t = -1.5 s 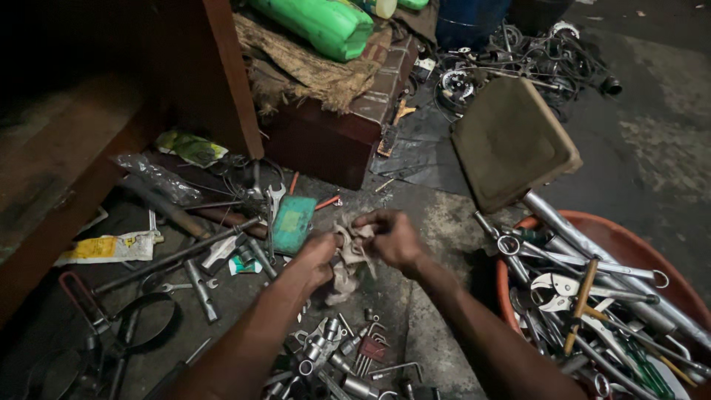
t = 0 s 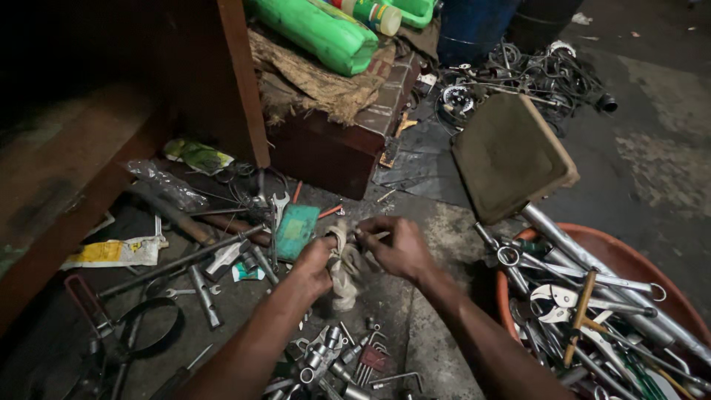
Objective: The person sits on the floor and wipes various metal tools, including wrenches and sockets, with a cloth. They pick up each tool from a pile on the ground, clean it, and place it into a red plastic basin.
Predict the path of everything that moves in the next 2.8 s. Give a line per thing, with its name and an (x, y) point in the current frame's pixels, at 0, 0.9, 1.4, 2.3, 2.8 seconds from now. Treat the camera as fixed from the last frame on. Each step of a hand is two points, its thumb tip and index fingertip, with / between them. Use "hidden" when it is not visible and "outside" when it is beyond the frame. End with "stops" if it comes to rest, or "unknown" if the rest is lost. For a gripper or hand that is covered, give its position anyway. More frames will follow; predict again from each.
dirty beige cloth rag: (343, 270) (352, 260) (351, 264) (350, 254) (342, 272)
small metal tool: (354, 233) (379, 232) (359, 234) (379, 238) hidden
left hand: (339, 238)/(353, 235) (351, 244)/(357, 241) (347, 233)/(357, 228) (357, 242)/(359, 234) (348, 252)/(359, 247)
right hand: (363, 236)/(362, 230) (375, 242)/(381, 236) (365, 238)/(366, 236) (372, 242)/(378, 244) (365, 244)/(369, 242)

